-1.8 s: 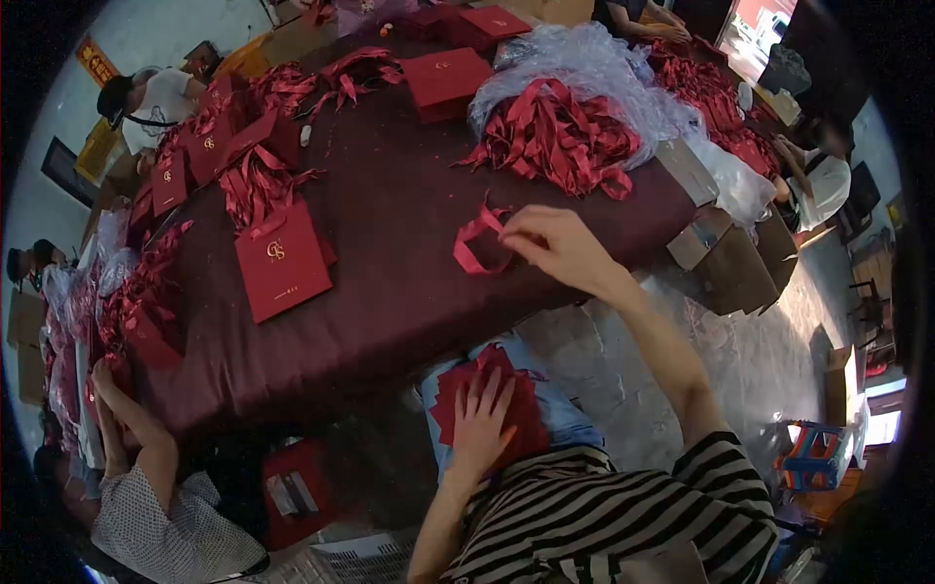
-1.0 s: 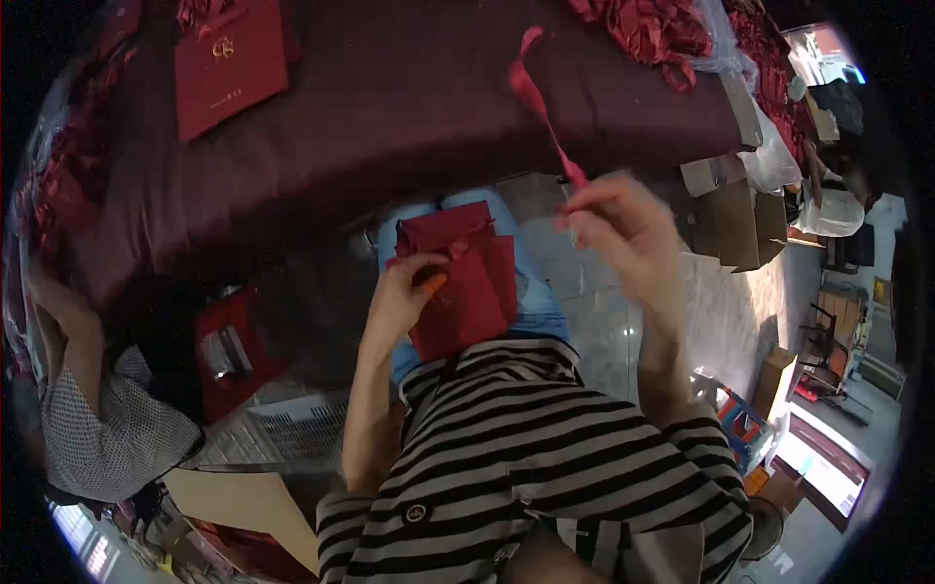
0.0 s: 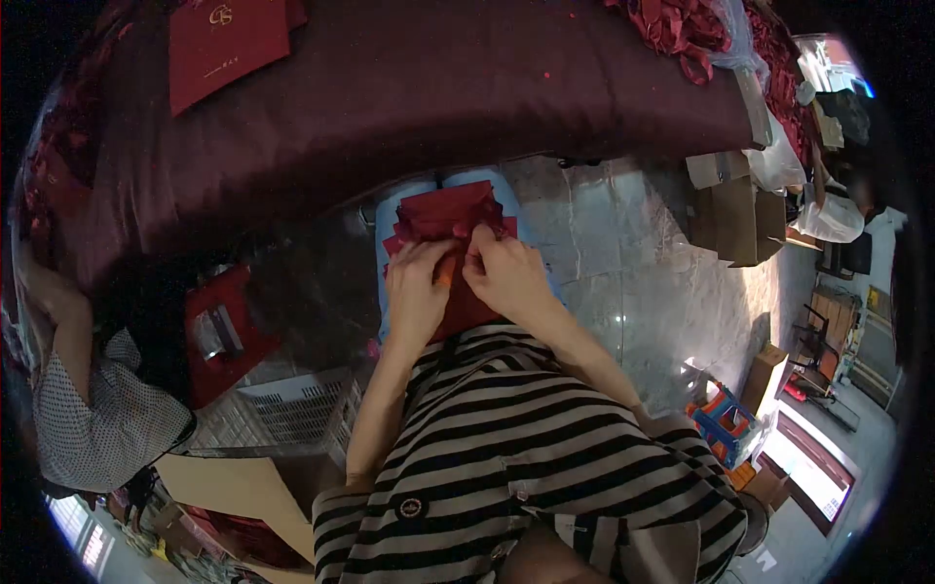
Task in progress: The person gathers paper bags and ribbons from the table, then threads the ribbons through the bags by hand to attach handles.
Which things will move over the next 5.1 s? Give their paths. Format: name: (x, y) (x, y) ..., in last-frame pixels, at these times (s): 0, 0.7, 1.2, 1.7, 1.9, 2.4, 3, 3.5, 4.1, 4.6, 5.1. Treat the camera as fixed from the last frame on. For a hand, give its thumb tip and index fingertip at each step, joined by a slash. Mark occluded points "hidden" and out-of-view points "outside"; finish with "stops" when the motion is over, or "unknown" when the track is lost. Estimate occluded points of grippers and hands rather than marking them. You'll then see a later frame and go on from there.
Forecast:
red paper bag with gold logo: (459, 295) (475, 291) (461, 304) (469, 295) (480, 291) (490, 299) (458, 295) (439, 303) (435, 304) (435, 305) (447, 306)
red satin ribbon: (467, 231) (485, 242) (484, 247) (458, 247) (469, 254) (562, 272) (492, 269) (474, 248) (474, 244) (476, 239) (471, 231)
left hand: (445, 263)/(450, 242) (459, 284)/(466, 258) (467, 275)/(461, 265) (419, 220)/(420, 217) (427, 211)/(428, 210) (464, 266)/(469, 242) (425, 284)/(435, 264) (422, 285)/(425, 260) (427, 288)/(430, 263) (428, 288)/(431, 265) (437, 291)/(442, 266)
right hand: (470, 263)/(479, 248) (485, 266)/(482, 243) (481, 289)/(484, 276) (488, 297)/(484, 265) (508, 310)/(490, 261) (661, 305)/(623, 278) (533, 298)/(530, 309) (447, 283)/(455, 283) (445, 284)/(450, 280) (436, 283)/(448, 279) (451, 278)/(468, 265)

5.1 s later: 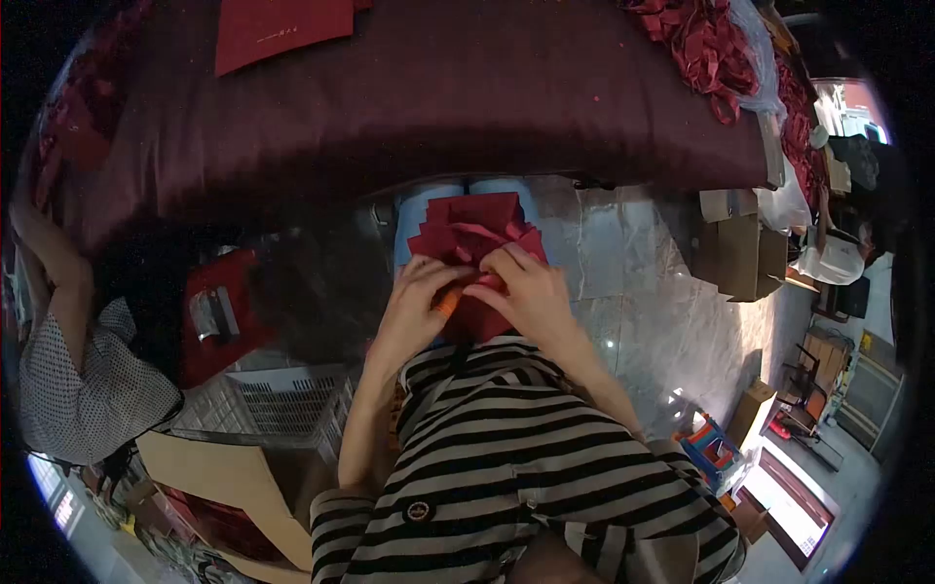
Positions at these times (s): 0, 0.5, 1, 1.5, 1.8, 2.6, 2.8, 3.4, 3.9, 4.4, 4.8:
red paper bag with gold logo: (470, 310) (507, 297) (512, 306) (513, 309) (516, 318) (297, 10) (286, 2) (282, 16) stops
red satin ribbon: (497, 239) (505, 222) (502, 268) (529, 272) (562, 231) outside stops
red paper bag with gold logo: hidden hidden hidden (486, 255) (486, 255) (486, 255) (486, 255) (494, 286) (503, 286) (504, 281) (466, 282)
red satin ribbon: hidden hidden hidden hidden hidden (646, 7) (620, 25) (555, 46) (602, 233) (650, 269) (608, 318)
left hand: (458, 294)/(465, 270) (488, 284)/(490, 270) (496, 297)/(502, 273) (497, 316)/(493, 277) (495, 323)/(487, 259) (312, 60)/(306, 10) (303, 57)/(299, 8) (489, 255)/(488, 226) (483, 272)/(482, 238) (491, 281)/(495, 252) (542, 257)/(562, 245)
right hand: (475, 282)/(493, 271) (516, 204)/(509, 187) (505, 282)/(502, 276) (553, 254)/(549, 252) (606, 201)/(591, 196) (643, 35)/(637, 10) (579, 73)/(573, 58) outside (634, 229)/(639, 216) (712, 263)/(703, 253) (716, 363)/(705, 348)

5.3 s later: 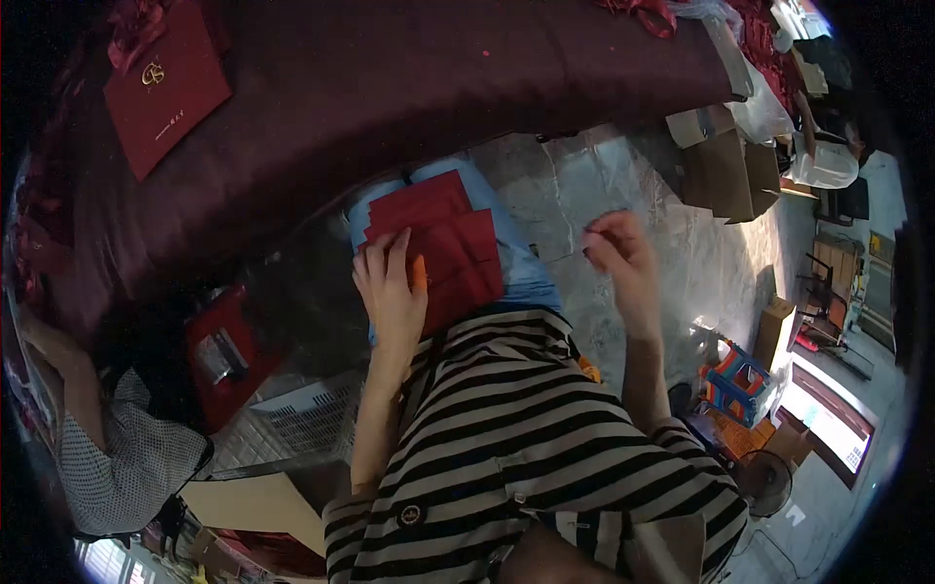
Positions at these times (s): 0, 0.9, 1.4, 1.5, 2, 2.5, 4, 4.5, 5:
red paper bag with gold logo: (450, 274) (429, 290) (430, 289) (428, 290) (434, 291) (453, 286) (415, 273) (430, 264) (427, 260)
red satin ribbon: (544, 263) (522, 257) (522, 256) (522, 257) (520, 255) (455, 254) (429, 245) (467, 249) (480, 251)
left hand: (413, 260)/(408, 231) (415, 265)/(421, 242) (411, 260)/(420, 240) (413, 262)/(421, 240) (417, 269)/(424, 243) (438, 277)/(443, 252) (357, 222)/(359, 207) (418, 251)/(416, 227) (398, 256)/(394, 232)
right hand: (592, 238)/(594, 231) (458, 258)/(458, 249) (454, 261)/(456, 252) (453, 261)/(455, 251) (449, 261)/(452, 253) (458, 261)/(455, 239) (471, 286)/(437, 236) (520, 276)/(511, 270) (516, 269)/(532, 257)

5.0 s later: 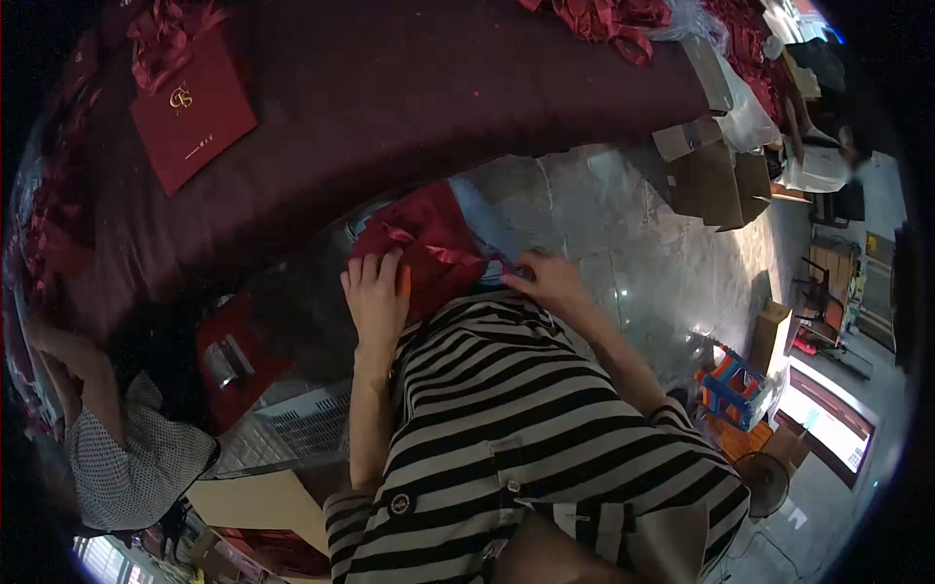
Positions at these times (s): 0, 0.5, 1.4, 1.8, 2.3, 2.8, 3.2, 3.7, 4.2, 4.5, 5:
red paper bag with gold logo: (427, 272) (425, 268) (405, 286) (402, 292) (398, 295) (402, 299) (413, 296) (429, 284) (441, 284) (446, 284) (447, 293)
red satin ribbon: (475, 263) (490, 270) (393, 240) (390, 237) (387, 235) (388, 241) (398, 254) (408, 264) (425, 272) (438, 264) (470, 276)
left hand: (400, 268)/(397, 247) (392, 277)/(399, 249) (385, 285)/(381, 261) (386, 284)/(380, 263) (387, 286)/(382, 264) (382, 294)/(379, 274) (393, 290)/(389, 275) (407, 287)/(405, 275) (420, 300)/(426, 286) (425, 297)/(427, 278) (446, 284)/(418, 250)
right hand: (506, 279)/(522, 268) (549, 264)/(542, 267) (407, 274)/(404, 264) (405, 273)/(403, 265) (402, 278)/(402, 270) (392, 285)/(394, 268) (391, 273)/(394, 247) (409, 257)/(406, 255) (421, 275)/(420, 264) (430, 263)/(428, 257) (457, 264)/(463, 254)

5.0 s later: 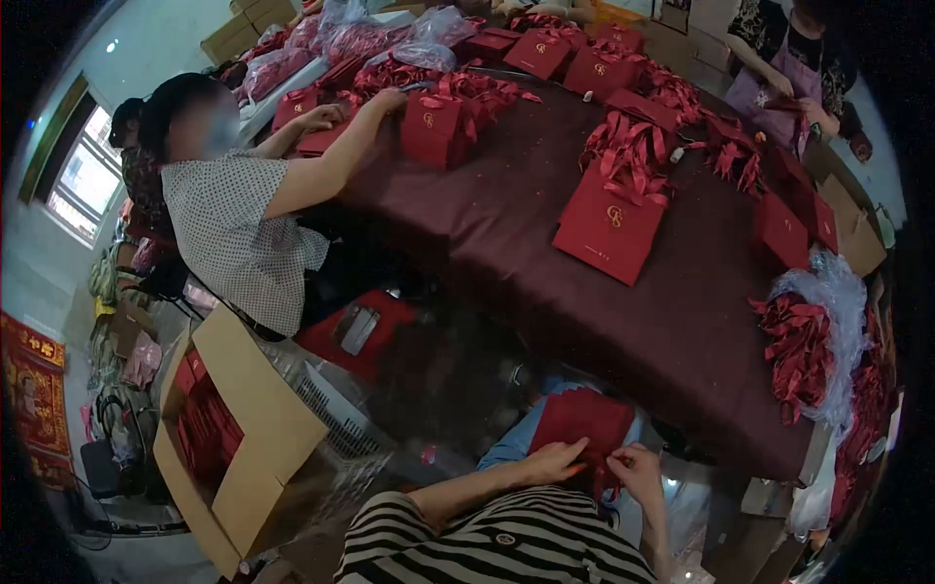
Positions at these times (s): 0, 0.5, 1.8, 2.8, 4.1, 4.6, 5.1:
red paper bag with gold logo: (579, 470) (591, 466) (593, 485) (581, 454) stops
red satin ribbon: (605, 473) (639, 459) (758, 457) (668, 408) (660, 412) stops
red satin ribbon: hidden hidden hidden (739, 340) (639, 469) (638, 465) (639, 460)
left hand: (581, 465)/(589, 433) (600, 470)/(609, 451) (592, 472)/(603, 458) (585, 426)/(602, 418) stops
right hand: (608, 460)/(613, 459) (639, 451)/(635, 454) (799, 357)/(804, 338) (739, 340)/(742, 332) (611, 440)/(618, 439) (601, 444)/(610, 444) (601, 445)/(609, 442)

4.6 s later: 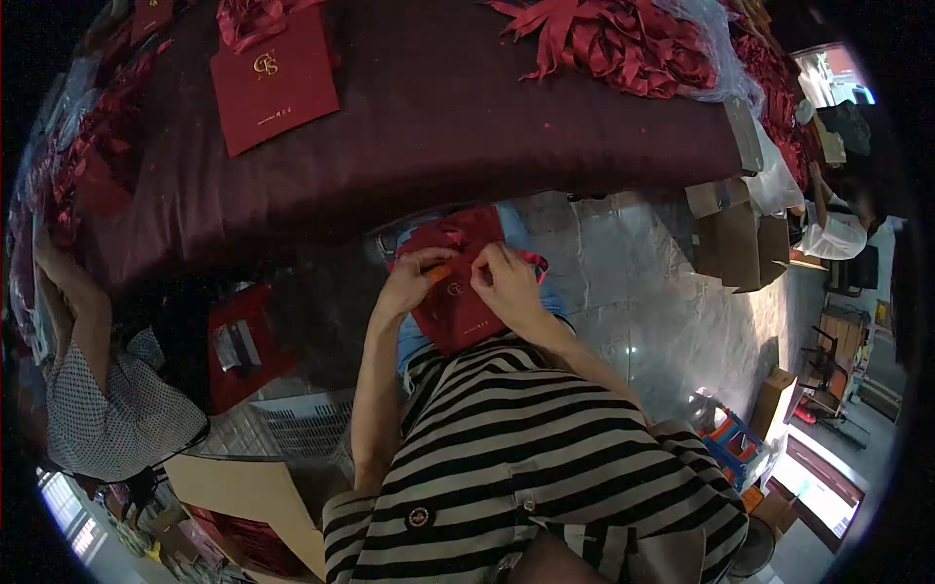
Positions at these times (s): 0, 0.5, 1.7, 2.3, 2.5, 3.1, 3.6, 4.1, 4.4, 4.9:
red paper bag with gold logo: (456, 301) (457, 303) (459, 303) (459, 305) (459, 304) (464, 311) (480, 297) (462, 302) (454, 297) (474, 304)
red satin ribbon: (536, 264) (533, 258) (528, 255) (525, 253) (527, 254) (532, 252) (497, 260) (492, 272) (429, 270) (405, 266)
left hand: (446, 269)/(455, 254) (451, 271)/(456, 253) (447, 274)/(456, 261) (447, 274)/(458, 257) (449, 274)/(459, 257) (454, 274)/(461, 255) (462, 281)/(470, 263) (455, 283)/(454, 271) (354, 232)/(368, 228) (472, 264)/(471, 253)
right hand: (477, 273)/(485, 267) (478, 273)/(482, 266) (481, 277)/(485, 271) (473, 278)/(481, 272) (475, 276)/(482, 271) (478, 270)/(481, 258) (491, 275)/(492, 256) (492, 287)/(505, 273) (488, 286)/(501, 272) (491, 294)/(491, 280)

